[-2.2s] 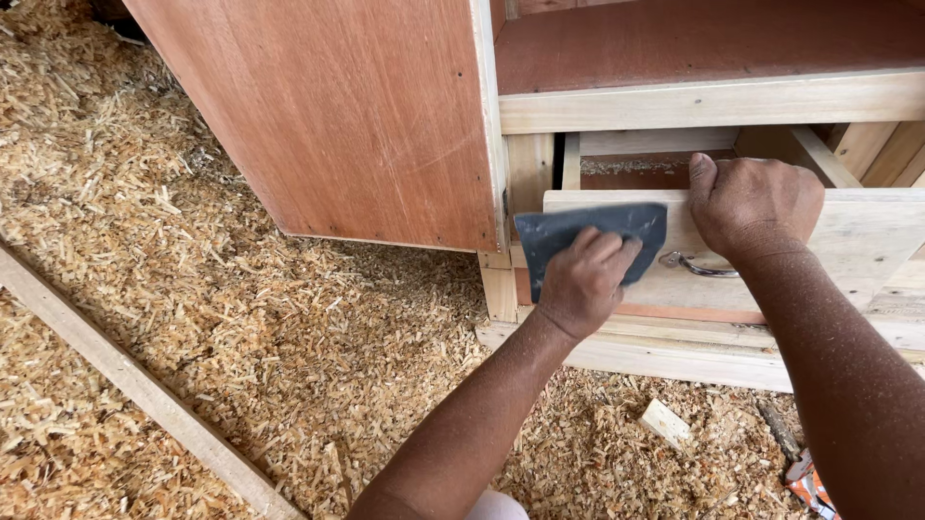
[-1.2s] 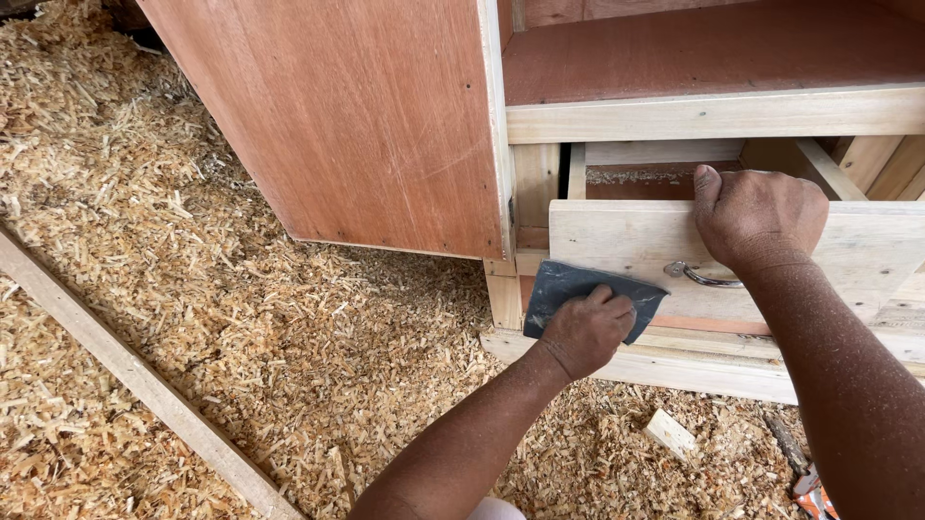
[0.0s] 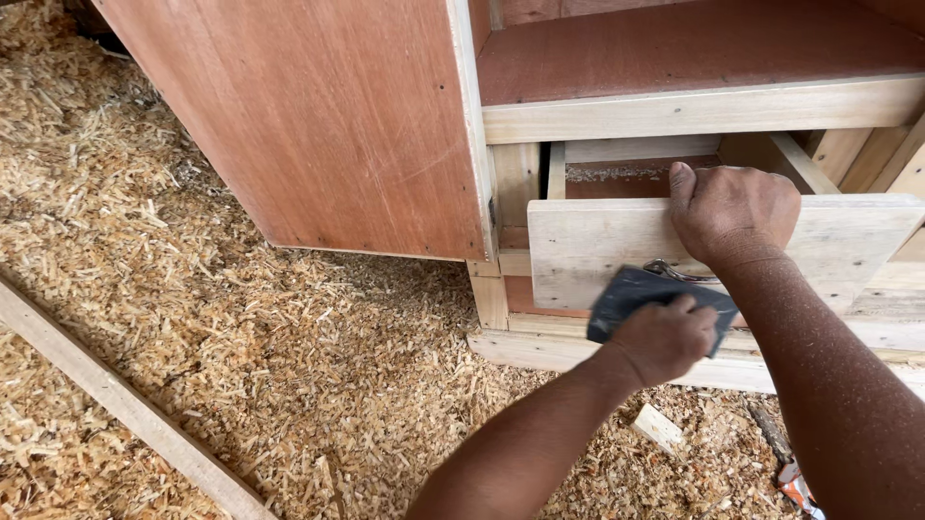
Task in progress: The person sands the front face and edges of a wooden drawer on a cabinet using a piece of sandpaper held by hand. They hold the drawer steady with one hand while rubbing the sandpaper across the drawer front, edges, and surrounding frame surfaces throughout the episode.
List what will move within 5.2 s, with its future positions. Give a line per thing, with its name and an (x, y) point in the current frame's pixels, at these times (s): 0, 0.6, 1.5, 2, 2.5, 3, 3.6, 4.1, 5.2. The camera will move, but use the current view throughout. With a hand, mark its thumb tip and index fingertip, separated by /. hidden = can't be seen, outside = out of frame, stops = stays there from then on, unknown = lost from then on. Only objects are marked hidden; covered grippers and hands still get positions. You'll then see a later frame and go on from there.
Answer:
dark gray sandpaper: (659, 311) (634, 306) (640, 310) (744, 307) (570, 304) (508, 226) (600, 214) (644, 216) (526, 258)
left hand: (690, 333)/(689, 328) (670, 335)/(664, 333) (674, 337)/(662, 337) (806, 343)/(792, 337) (586, 324)/(591, 320) (557, 260)/(565, 227) (615, 247)/(670, 232) (641, 265)/(697, 260) (535, 291)/(581, 277)
right hand: (677, 165)/(710, 217) (670, 170)/(707, 222) (728, 176)/(756, 212) (733, 171)/(752, 210) (734, 173)/(748, 196) (750, 175)/(769, 197) (804, 169)/(828, 207) (805, 167)/(835, 208) (689, 169)/(725, 222)

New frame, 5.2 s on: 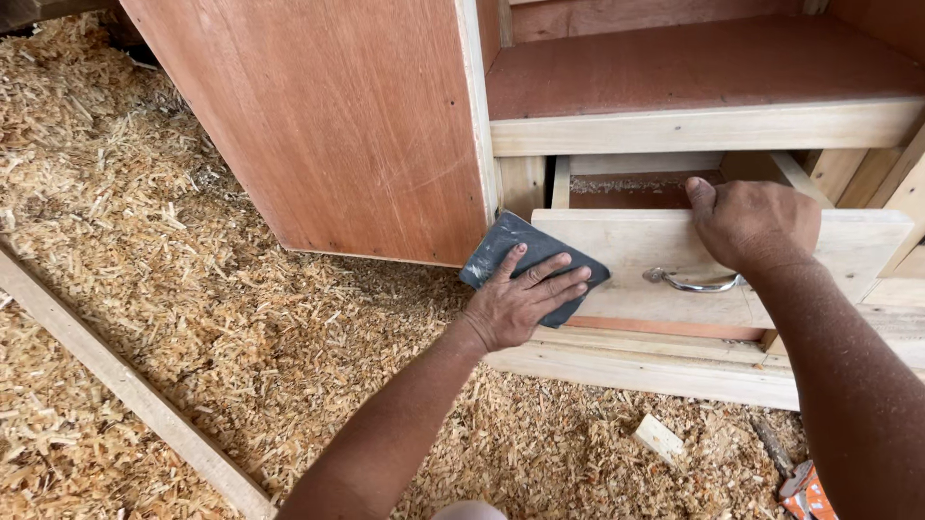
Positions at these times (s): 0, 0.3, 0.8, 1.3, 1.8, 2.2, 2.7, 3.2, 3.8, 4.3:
dark gray sandpaper: (532, 269) (568, 299) (558, 251) (538, 237) (529, 225) (521, 261) (542, 279) (532, 252) (523, 226) (582, 237)
left hand: (540, 301)/(586, 288) (569, 317)/(618, 303) (566, 283)/(612, 268) (544, 275)/(586, 258) (543, 255)/(568, 227) (532, 266)/(527, 233) (545, 268)/(533, 242) (545, 261)/(555, 256) (580, 220)/(567, 177) (639, 242)/(650, 203)
right hand: (692, 185)/(728, 238) (698, 185)/(733, 233) (699, 186)/(735, 236) (702, 184)/(734, 230) (700, 186)/(737, 234) (701, 183)/(734, 222) (701, 183)/(734, 231) (699, 184)/(733, 230) (724, 150)/(713, 196) (762, 126)/(711, 168)

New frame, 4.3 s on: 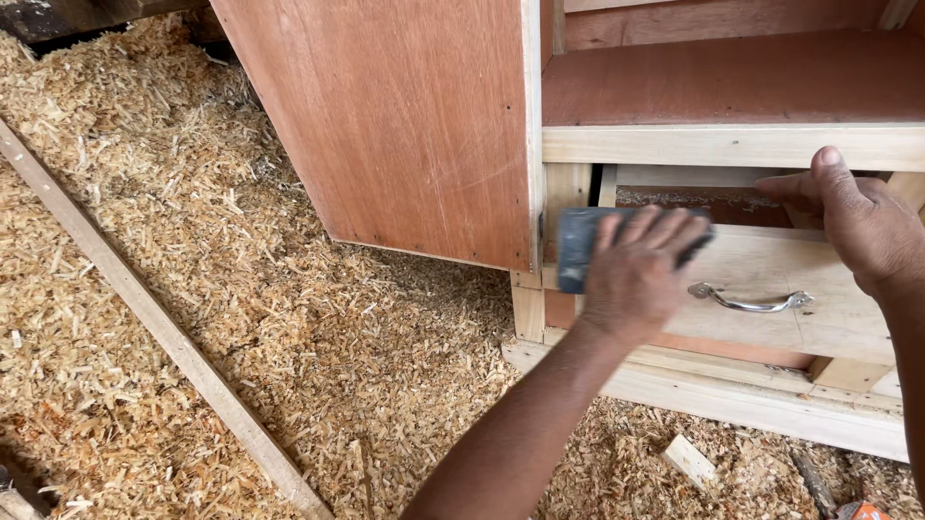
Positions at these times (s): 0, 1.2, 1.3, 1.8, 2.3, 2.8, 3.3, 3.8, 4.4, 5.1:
dark gray sandpaper: (629, 248) (715, 252) (616, 242) (751, 255) (710, 251) (625, 240) (700, 247) (772, 241) (634, 298) (588, 244)
left hand: (688, 258)/(704, 219) (800, 256)/(809, 230) (681, 245)/(684, 226) (853, 272)/(860, 242) (802, 269)/(811, 230) (645, 283)/(695, 272) (700, 306)/(760, 298) (769, 294)/(841, 294) (629, 334)/(683, 332) (602, 283)/(647, 267)
right hand: (832, 147)/(770, 187) (903, 159)/(839, 197) (902, 160)/(834, 196) (895, 165)/(826, 203) outside/(868, 199) outside/(851, 218) (917, 183)/(869, 230) (885, 199)/(876, 235) (879, 206)/(888, 241) (881, 205)/(884, 243)

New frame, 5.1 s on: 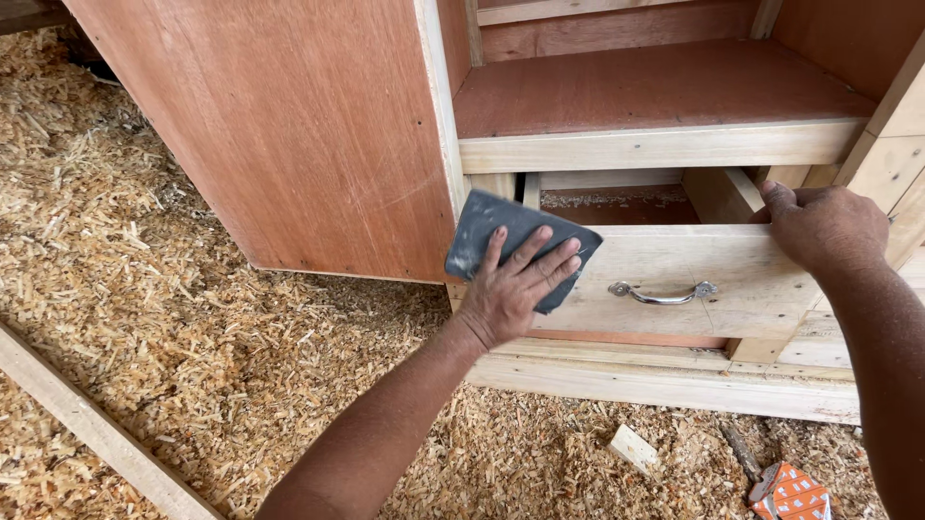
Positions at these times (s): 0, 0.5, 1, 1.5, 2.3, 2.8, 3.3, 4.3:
dark gray sandpaper: (520, 250) (527, 278) (531, 296) (523, 301) (512, 305) (506, 293) (493, 266) (489, 287)
left hand: (538, 287)/(577, 268) (540, 311)/(579, 292) (534, 323)/(576, 303) (526, 328)/(569, 311) (514, 324)/(556, 307) (502, 319)/(546, 304) (498, 316)/(539, 301) (485, 315)/(529, 297)
right hand: (768, 195)/(775, 228) (770, 197)/(779, 230) (767, 192)/(783, 219) (623, 202)/(651, 234) (629, 199)/(666, 240) stops

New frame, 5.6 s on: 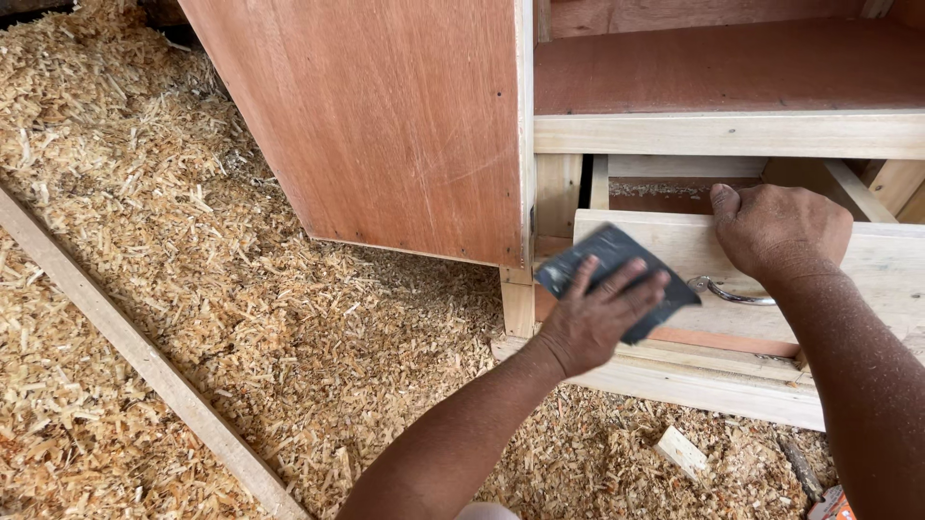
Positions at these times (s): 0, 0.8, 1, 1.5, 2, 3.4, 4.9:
dark gray sandpaper: (616, 282) (684, 202) (720, 221) (874, 260) outside (862, 346) (911, 290)
left hand: (617, 312)/(662, 293) (617, 179)/(623, 179) (660, 178)/(657, 180) (712, 218)/(669, 244) (724, 222)/(662, 247) (739, 250)/(688, 238) (743, 252)/(686, 239)
right hand: (720, 192)/(746, 232) (831, 211)/(748, 217) (811, 218)/(771, 204) (793, 296)/(798, 231) (854, 351)/(862, 335) (790, 327)/(796, 336) (882, 264)/(887, 277)

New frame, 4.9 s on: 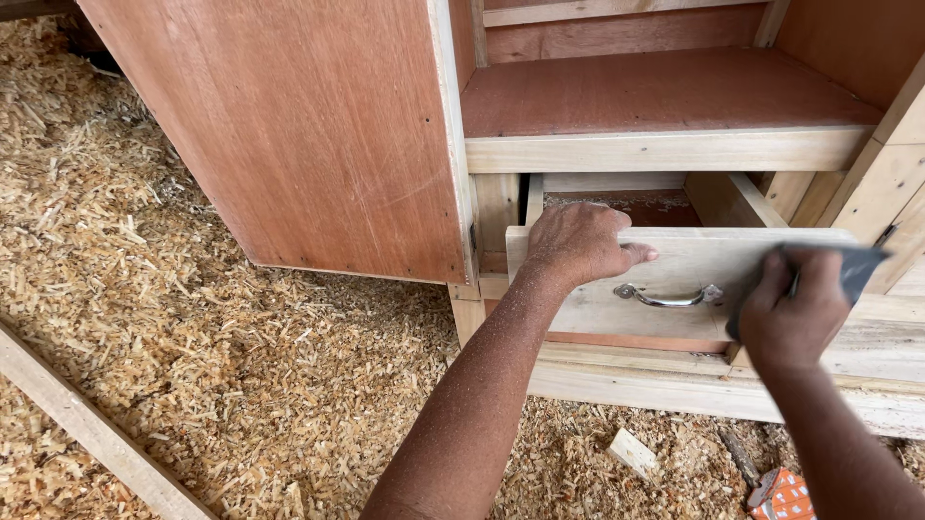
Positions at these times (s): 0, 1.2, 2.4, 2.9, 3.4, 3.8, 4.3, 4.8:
dark gray sandpaper: (807, 286) (798, 339) (827, 294) (711, 327) (644, 333) (641, 333) (690, 343) (748, 355)
right hand: (782, 264)/(787, 275) (769, 305)/(776, 312) (842, 279)/(847, 277) (731, 305)/(744, 302) (663, 309)/(680, 306) (665, 308)/(681, 309) (714, 318)/(727, 317) (763, 336)/(780, 330)

